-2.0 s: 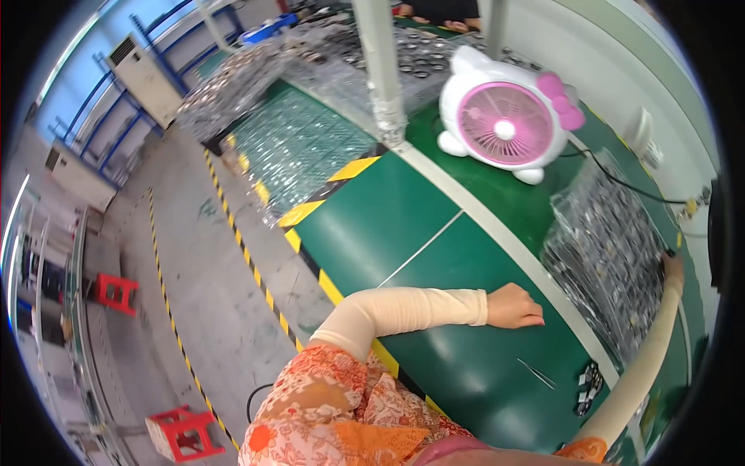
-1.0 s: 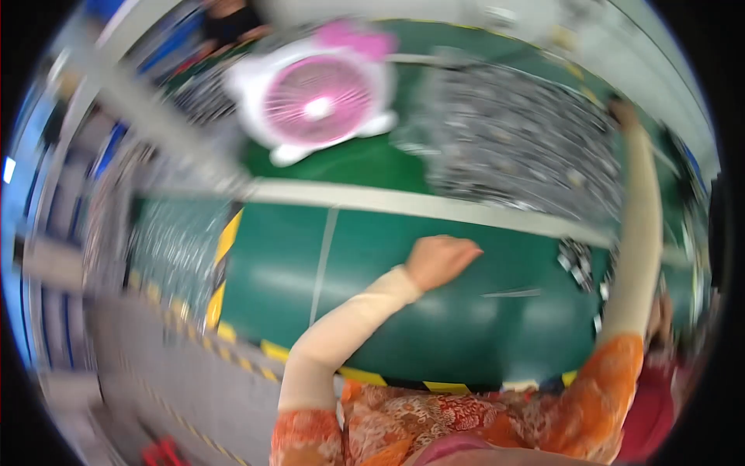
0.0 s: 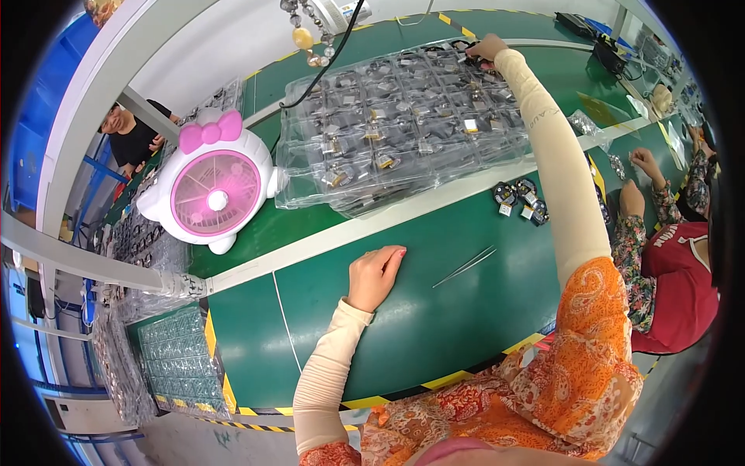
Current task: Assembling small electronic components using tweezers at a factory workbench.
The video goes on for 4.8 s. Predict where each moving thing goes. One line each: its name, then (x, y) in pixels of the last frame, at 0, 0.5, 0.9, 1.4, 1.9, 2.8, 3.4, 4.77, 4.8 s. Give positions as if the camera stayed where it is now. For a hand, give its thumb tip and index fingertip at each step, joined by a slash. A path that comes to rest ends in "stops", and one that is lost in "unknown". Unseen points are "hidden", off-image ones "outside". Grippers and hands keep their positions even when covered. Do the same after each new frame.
metal tweezers: (466, 267) (466, 267) (466, 267) (466, 267) (452, 274) (447, 287) (443, 297) (454, 307) (454, 305)
round black module with silver battery: hidden (473, 50) (399, 241) (415, 227) (362, 240) (405, 271) (421, 274) stops
round black module with silver battery: hidden (465, 51) (399, 252) (416, 258) (356, 271) stops
round black module with silver battery: hidden (456, 49) (388, 240) hidden hidden (332, 262) stops
left hand: (401, 252)/(401, 251) (384, 245)/(388, 243) (337, 236)/(350, 233) (424, 262)/(420, 236) (364, 264)/(363, 248) (395, 265)/(403, 255) (397, 262)/(422, 253) (410, 278)/(414, 251) (410, 278)/(413, 250)
right hand: (462, 45)/(474, 51) (471, 36)/(474, 48) (391, 250)/(395, 237) (452, 276)/(451, 251) (442, 280)/(442, 273) (414, 296)/(410, 272) (431, 288)/(433, 267) (444, 282)/(442, 277) (443, 280)/(441, 274)

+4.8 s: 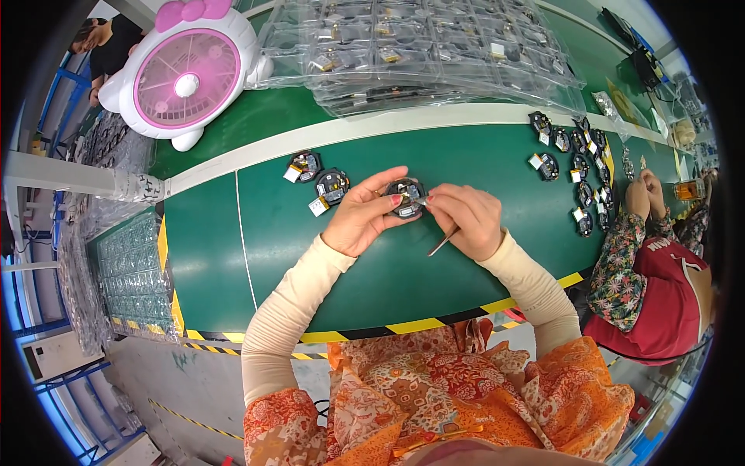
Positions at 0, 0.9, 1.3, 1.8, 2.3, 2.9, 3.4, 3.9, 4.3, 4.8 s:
metal tweezers: (445, 240) (454, 231) (457, 215) (460, 195) (445, 196) (448, 193) (452, 192) (440, 200) (438, 205) (437, 199)
round black module with silver battery: (405, 198) (414, 210) (407, 208) (401, 202) (398, 201) (398, 199) (389, 195) stops
left hand: (396, 198)/(404, 168) (407, 207)/(418, 187) (403, 204)/(414, 191) (394, 202)/(400, 187) (394, 198)/(406, 188) (390, 198)/(403, 186) (386, 194)/(389, 178) (386, 194)/(400, 184) stops
right hand: (434, 208)/(435, 200) (442, 199)/(437, 190) (463, 181)/(452, 170) (465, 189)/(450, 189) (438, 194)/(428, 187) (447, 191)/(435, 181) (454, 190)/(439, 182) (434, 202)/(424, 192) (430, 211)/(419, 193) (430, 201)/(420, 188)

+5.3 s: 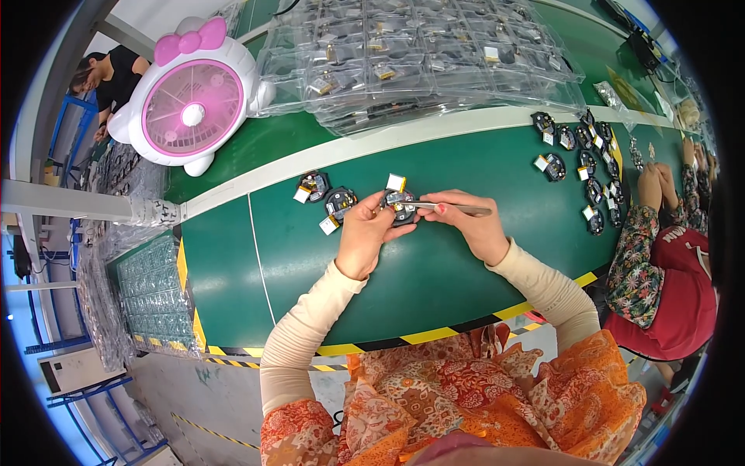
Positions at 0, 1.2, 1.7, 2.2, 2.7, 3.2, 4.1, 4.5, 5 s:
round black module with silver battery: hidden (415, 199) (395, 201) stops

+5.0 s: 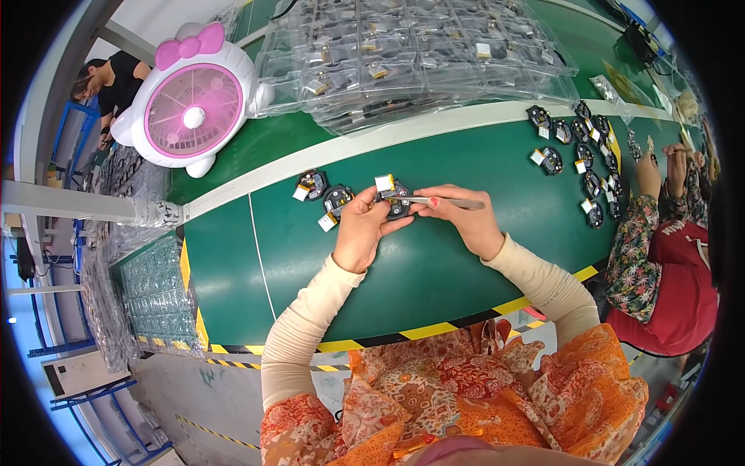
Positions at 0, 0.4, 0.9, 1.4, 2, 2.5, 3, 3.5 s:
metal tweezers: (435, 200) (444, 191) (449, 210) (439, 224) (447, 204) stops
round black module with silver battery: (393, 200) (399, 194) (396, 194) (395, 189) (402, 197) (404, 199) (408, 199) (404, 205)
left hand: (388, 203)/(397, 185) (374, 186)/(401, 176) (391, 208)/(387, 166) (396, 207)/(385, 172) (381, 190)/(404, 183) (380, 192)/(404, 186) (393, 199)/(408, 186) (395, 206)/(410, 190)
right hand: (434, 199)/(421, 192) (450, 187)/(432, 181) (446, 214)/(432, 201) (438, 227)/(427, 215) (441, 207)/(430, 195) (447, 194)/(435, 189) (447, 196)/(434, 192) (444, 203)/(431, 197)

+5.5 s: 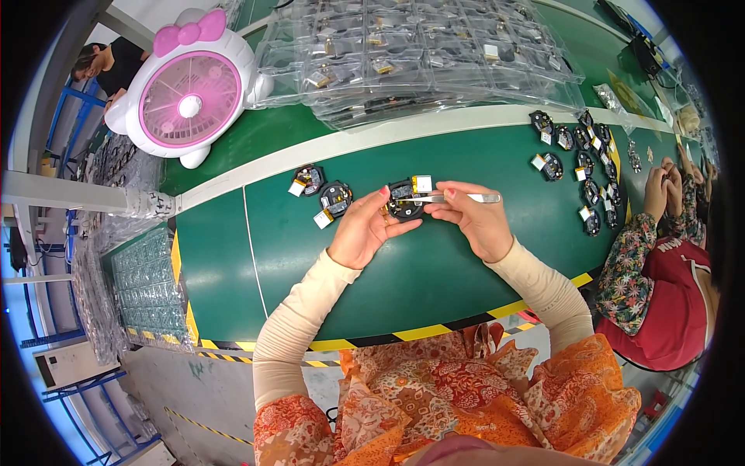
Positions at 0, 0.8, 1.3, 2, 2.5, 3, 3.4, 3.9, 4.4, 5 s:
metal tweezers: (451, 198) (452, 198) (454, 198) (455, 199) (455, 198) (462, 197) (423, 241) (426, 243) (462, 187) (454, 210)
round black module with silver battery: (405, 199) (407, 203) (411, 206) (408, 204) (408, 201) (401, 199) (405, 201) (411, 203) (409, 216) (412, 213)
left hand: (383, 187)/(406, 187) (386, 189)/(408, 190) (390, 193)/(412, 193) (388, 191)/(411, 191) (386, 189)/(409, 190) (383, 186)/(405, 185) (392, 194)/(410, 187) (388, 191)/(414, 198) (406, 224)/(417, 196) (405, 211)/(399, 205)
right hand: (453, 191)/(438, 186) (456, 190)/(441, 185) (457, 190)/(442, 185) (456, 191)/(441, 181) (456, 189)/(440, 181) (464, 192)/(458, 171) (419, 244)/(412, 249) (417, 241)/(415, 249) (450, 194)/(445, 185) (431, 219)/(424, 201)

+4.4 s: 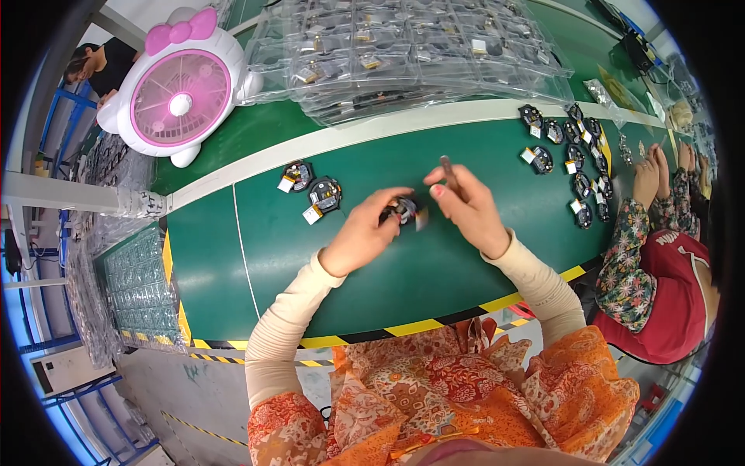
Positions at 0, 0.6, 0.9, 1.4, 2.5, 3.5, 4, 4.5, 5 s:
metal tweezers: (452, 181) (444, 203) (440, 212) (440, 215) (450, 211) (444, 199) (467, 165) (428, 197) hidden
round black module with silver battery: (399, 211) (404, 206) (402, 205) (403, 205) (408, 213) (416, 208) (442, 186) (466, 165) (466, 165)
round black module with silver battery: (325, 193) (325, 193) (325, 193) (325, 193) (325, 193) (325, 193) (327, 194) (426, 156) (398, 205)
left hand: (396, 219)/(407, 190) (395, 205)/(389, 199) (397, 206)/(392, 201) (397, 208)/(394, 202) (396, 214)/(391, 215) (402, 211)/(398, 188) (322, 190)/(325, 182) (367, 179)/(359, 159) (400, 205)/(389, 185)
right hand: (440, 188)/(434, 178) (421, 213)/(414, 195) (420, 223)/(416, 196) (421, 220)/(417, 194) (424, 225)/(416, 208) (430, 211)/(421, 197) (466, 165)/(465, 146) (432, 196)/(424, 171) (411, 203)/(404, 185)

